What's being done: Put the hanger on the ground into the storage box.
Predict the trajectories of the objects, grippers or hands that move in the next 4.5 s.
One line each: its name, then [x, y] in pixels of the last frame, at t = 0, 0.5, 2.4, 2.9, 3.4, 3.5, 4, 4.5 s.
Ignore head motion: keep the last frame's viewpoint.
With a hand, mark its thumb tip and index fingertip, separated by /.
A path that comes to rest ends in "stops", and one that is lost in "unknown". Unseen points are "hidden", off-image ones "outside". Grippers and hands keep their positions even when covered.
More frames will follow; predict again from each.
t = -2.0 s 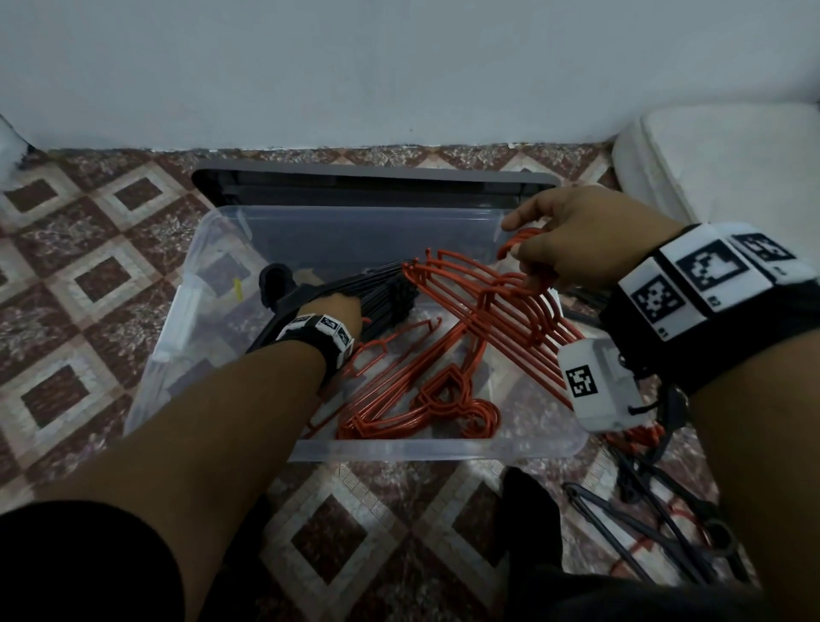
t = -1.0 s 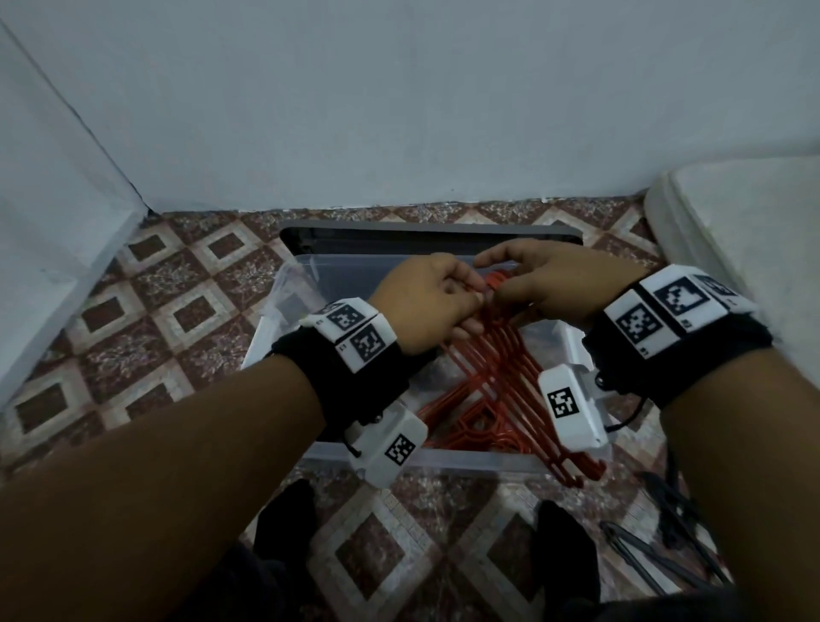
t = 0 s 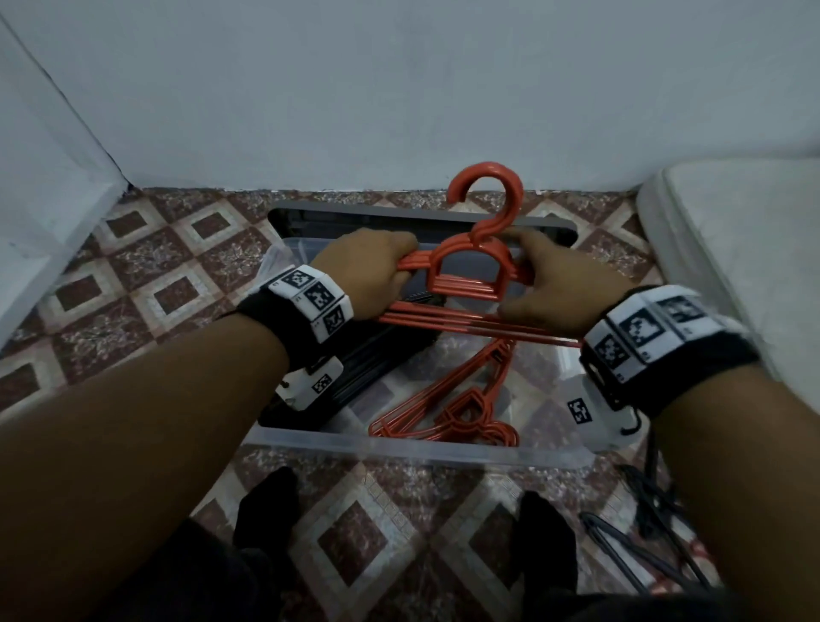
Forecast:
bunch of red hangers: [468, 285] [474, 271] [483, 308] [461, 369] [464, 341] [460, 323] [428, 258] [446, 258]
left hand: [412, 267]/[406, 268] [418, 248]/[417, 218] [440, 275]/[433, 284] [436, 370]/[430, 371] [441, 320]/[436, 325] [432, 309]/[430, 316] [401, 227]/[403, 241] [449, 365]/[454, 362]
right hand: [491, 302]/[493, 241] [521, 258]/[505, 253] [467, 268]/[478, 299] [469, 350]/[478, 360] [479, 308]/[486, 317] [472, 295]/[475, 296] [436, 251]/[427, 224] [480, 290]/[470, 267]

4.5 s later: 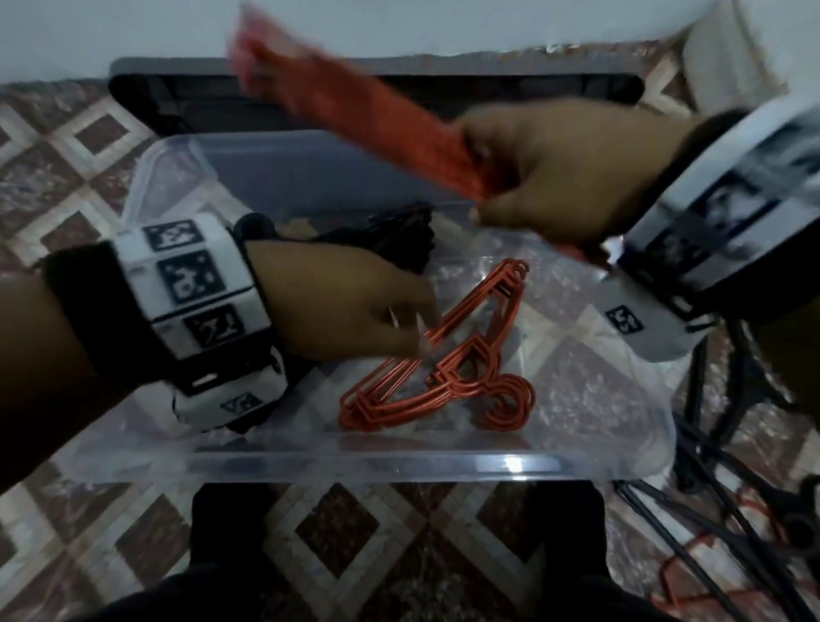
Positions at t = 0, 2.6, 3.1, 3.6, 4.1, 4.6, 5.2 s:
bunch of red hangers: [423, 141] [466, 352] [451, 370] stops
black plastic hanger: [762, 494] [762, 494] [762, 494] [762, 494] [762, 494] [806, 545] [803, 548]
dark gray plastic hanger: [724, 391] [724, 391] [724, 391] [724, 391] [724, 391] [724, 391] outside
black plastic hanger: [664, 216] [664, 216] [664, 216] [664, 216] [664, 216] [664, 216] [670, 251]
black plastic hanger: [673, 257] [673, 257] [673, 257] [673, 257] [673, 257] [666, 265] [659, 273]
left hand: [441, 351]/[448, 332] [448, 356]/[440, 341] [482, 282]/[483, 259] outside [743, 412]/[712, 386] [688, 301]/[683, 287] [667, 317]/[696, 286]

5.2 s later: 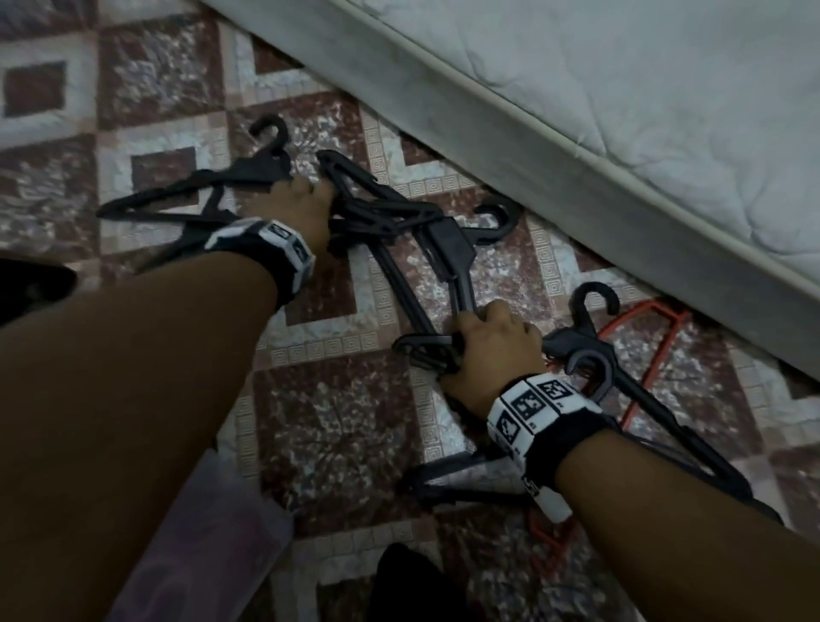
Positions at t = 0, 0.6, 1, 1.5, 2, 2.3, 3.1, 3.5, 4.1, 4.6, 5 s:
black plastic hanger: [596, 378] [562, 315] hidden hidden hidden hidden hidden hidden hidden hidden hidden
dark gray plastic hanger: [433, 263] [534, 193] outside hidden hidden hidden hidden hidden hidden hidden hidden
black plastic hanger: [256, 186] [485, 152] hidden hidden outside outside outside outside outside outside outside
black plastic hanger: [263, 224] [180, 236] hidden hidden hidden hidden outside stops
left hand: [330, 251]/[323, 193] [485, 150]/[475, 113] unknown
right hand: [435, 375]/[453, 329] [551, 323]/[555, 290] unknown

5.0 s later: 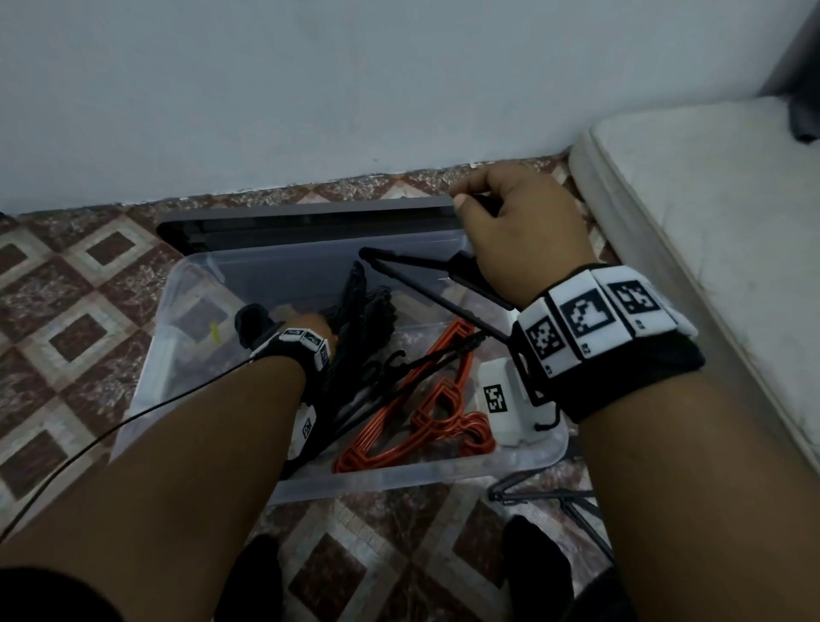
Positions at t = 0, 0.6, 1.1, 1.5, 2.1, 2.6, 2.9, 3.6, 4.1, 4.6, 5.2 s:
black plastic hanger: [468, 289] [457, 277] [467, 272] [467, 261] [416, 272] [447, 277] [421, 302] [469, 285] [434, 378] [443, 331] [490, 289]
black plastic hanger: [343, 340] [325, 326] [285, 265] [312, 248] [351, 273] [379, 282] [394, 293] hidden hidden hidden hidden
black plastic hanger: [391, 382] [391, 382] [391, 382] [391, 382] [391, 382] [391, 382] [391, 382] [391, 382] [391, 382] [391, 382] [416, 369]
left hand: [332, 337]/[315, 349] [315, 317]/[299, 316] [233, 197]/[242, 208] [185, 175]/[219, 186] [212, 190]/[240, 200] [265, 228]/[268, 262] [398, 264]/[388, 219] [324, 254]/[292, 275] [403, 273]/[399, 254] [388, 322]/[382, 330] [419, 391]/[425, 384]
right hand: [463, 191]/[454, 194] [463, 195]/[451, 192] [498, 185]/[468, 181] [516, 186]/[482, 162] [506, 176]/[484, 138] [449, 209]/[448, 165] [407, 240]/[393, 207] [476, 206]/[466, 200] [402, 258]/[390, 259] [453, 249]/[441, 241] [513, 210]/[495, 200]

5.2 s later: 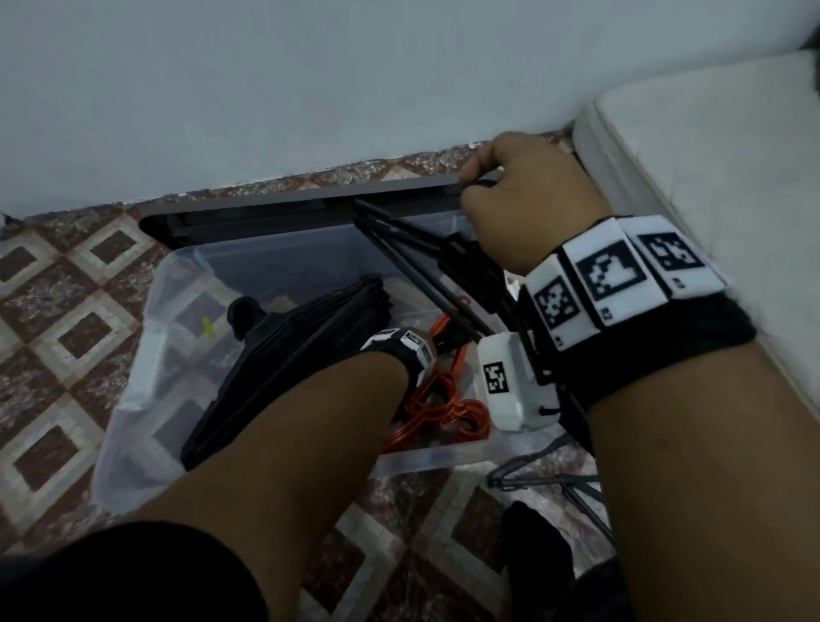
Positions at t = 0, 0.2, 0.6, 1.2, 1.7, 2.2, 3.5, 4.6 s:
black plastic hanger: [461, 269] [459, 248] [483, 220] [457, 267] [469, 306] [484, 288] [471, 264] [378, 316]
black plastic hanger: [400, 359] [415, 352] [303, 269] [303, 195] [402, 321] [452, 297] hidden hidden
black plastic hanger: [368, 382] [368, 382] [368, 382] [368, 382] [400, 365] [382, 376] [297, 266] hidden
left hand: [409, 378]/[416, 371] [400, 352]/[398, 347] [254, 218]/[272, 222] [182, 190]/[212, 198] [380, 426]/[397, 419] [367, 381]/[366, 371] [115, 171]/[148, 197] [335, 338]/[335, 228]
right hand: [481, 184]/[462, 174] [492, 157]/[472, 145] [509, 143]/[489, 123] [510, 143]/[488, 128] [488, 128]/[477, 137] [466, 202]/[462, 161] [477, 163]/[470, 158] [345, 263]/[323, 246]

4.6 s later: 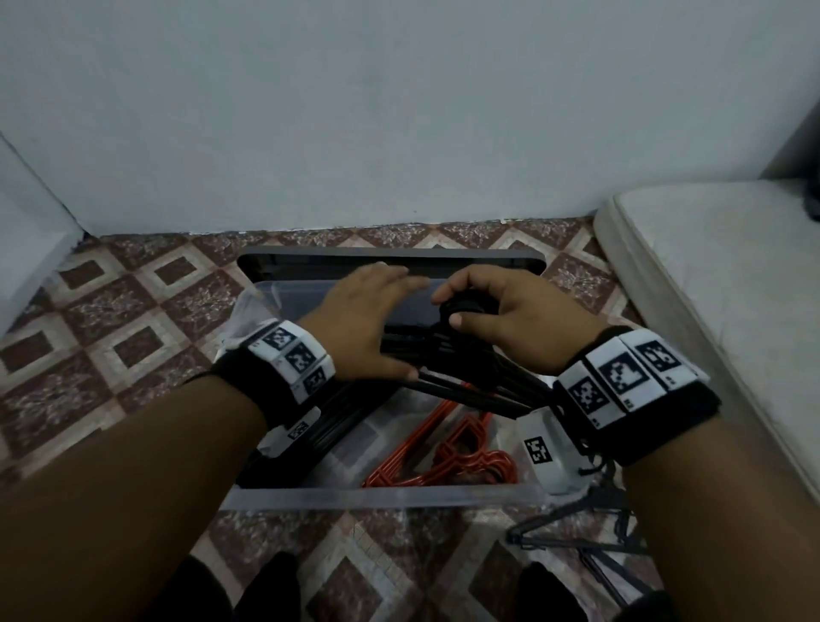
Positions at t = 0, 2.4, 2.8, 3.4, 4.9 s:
black plastic hanger: [461, 359] [325, 375] [319, 371] [331, 380] hidden
right hand: [449, 315]/[436, 300] [398, 323]/[405, 326] [339, 364]/[340, 375] [427, 316]/[439, 334] [609, 305]/[605, 316]

